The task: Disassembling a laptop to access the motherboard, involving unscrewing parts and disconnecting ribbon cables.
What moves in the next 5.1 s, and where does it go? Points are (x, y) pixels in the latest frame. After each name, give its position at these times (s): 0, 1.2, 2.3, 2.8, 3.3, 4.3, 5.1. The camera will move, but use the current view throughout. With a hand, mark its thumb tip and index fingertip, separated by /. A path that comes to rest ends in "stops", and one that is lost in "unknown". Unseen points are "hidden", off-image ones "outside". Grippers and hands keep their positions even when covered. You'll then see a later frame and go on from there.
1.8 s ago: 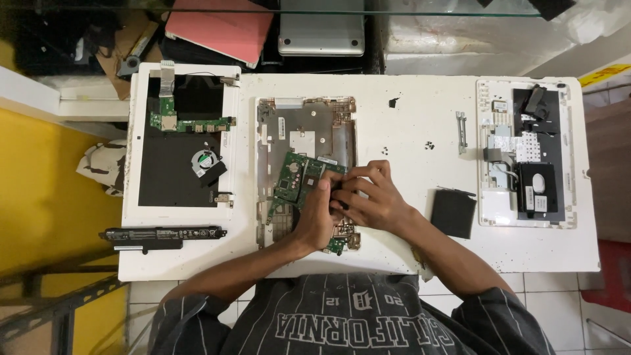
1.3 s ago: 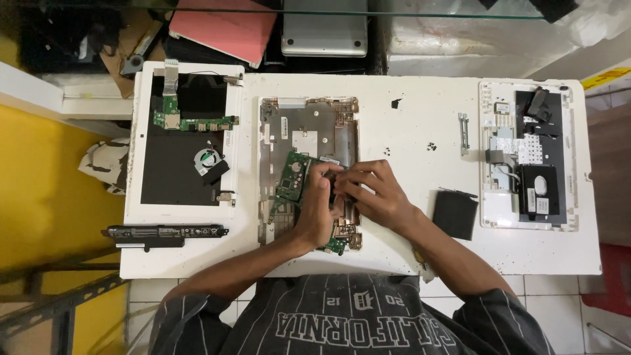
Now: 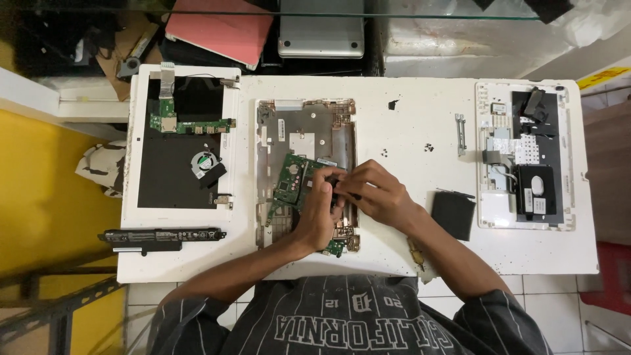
right hand: (337, 190)/(335, 187) (340, 183)/(340, 176) (338, 182)/(338, 177) (345, 180)/(345, 176) (337, 187)/(339, 184) (336, 190)/(338, 184) (336, 193)/(335, 188)

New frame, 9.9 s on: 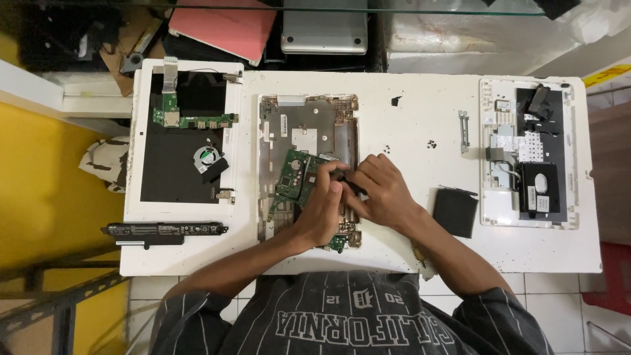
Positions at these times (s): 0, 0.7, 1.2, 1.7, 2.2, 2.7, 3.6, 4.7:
small black screwdriver: (356, 188) (354, 193) (354, 197) (352, 207) (360, 195) (353, 208) (353, 200) (341, 214)
left hand: (337, 182)/(350, 168) (336, 187)/(347, 169) (339, 190)/(345, 171) (345, 194)/(350, 174) (342, 198)/(350, 177) (342, 194)/(351, 174) (334, 191)/(346, 172) (324, 186)/(354, 174)
right hand: (344, 182)/(347, 182) (340, 187)/(343, 185) (339, 193)/(354, 193) (336, 206)/(352, 200) (343, 187)/(358, 191) (340, 203)/(353, 202) (340, 193)/(350, 195) (337, 213)/(346, 211)

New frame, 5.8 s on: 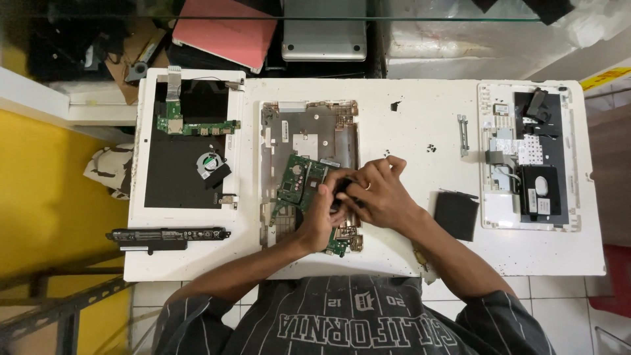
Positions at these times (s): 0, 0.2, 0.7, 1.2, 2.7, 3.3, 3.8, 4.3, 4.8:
small black screwdriver: (356, 201) (342, 215) (377, 201) (372, 193) (362, 186) (362, 180) (363, 179) (366, 181) (361, 180)
small black laptop component: (341, 187) (336, 185) (344, 176) (340, 175) (344, 170) stops
left hand: (320, 187)/(355, 177) (313, 175)/(359, 164) (338, 178)/(352, 164) (349, 181)/(339, 166) (349, 186)/(345, 159) (348, 188)/(341, 161) (347, 186)/(340, 159) (350, 189)/(347, 164) (348, 188)/(344, 162)
right hand: (344, 200)/(354, 195) (342, 209)/(342, 209) (367, 202)/(358, 191) (355, 189)/(361, 185) (349, 185)/(347, 175) (350, 176)/(348, 169) (351, 173)/(349, 165) (354, 173)/(355, 172) (349, 173)/(349, 170)

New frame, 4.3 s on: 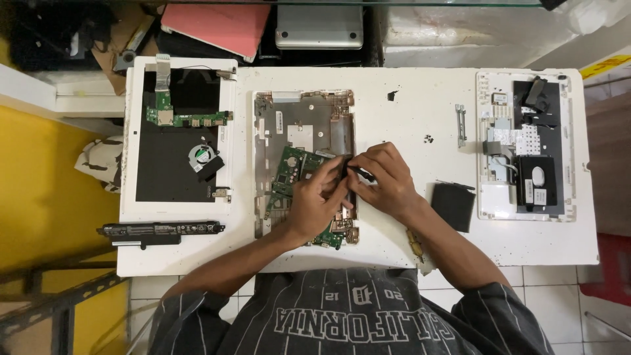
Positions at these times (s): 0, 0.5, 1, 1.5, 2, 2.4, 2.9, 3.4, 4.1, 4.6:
left hand: (346, 182)/(342, 156) (343, 181)/(340, 154) (347, 179)/(341, 151) (347, 187)/(343, 157) (345, 183)/(341, 154) (347, 186)/(345, 158) (347, 186)/(344, 158) (346, 183)/(340, 153) (344, 190)/(343, 154) (354, 193)/(352, 162)
right hand: (350, 165)/(351, 164) (345, 165)/(344, 162) (344, 174)/(348, 165) (348, 166)/(346, 160) (343, 167)/(344, 164) (344, 169)/(346, 166) (348, 168)/(346, 165) (343, 174)/(346, 170) (344, 182)/(344, 177) (349, 176)/(350, 173)

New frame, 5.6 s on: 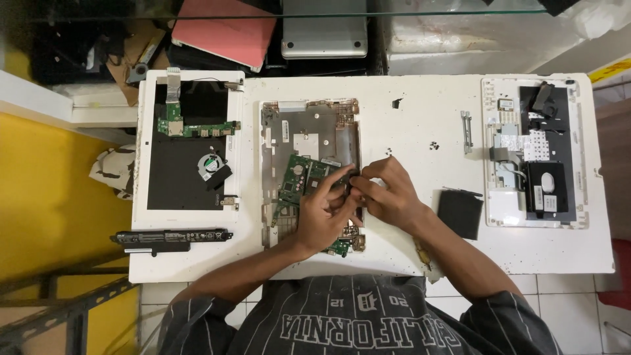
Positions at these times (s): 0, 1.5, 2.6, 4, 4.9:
left hand: (353, 200)/(348, 167) (353, 201)/(349, 167) (354, 200)/(346, 178) stops

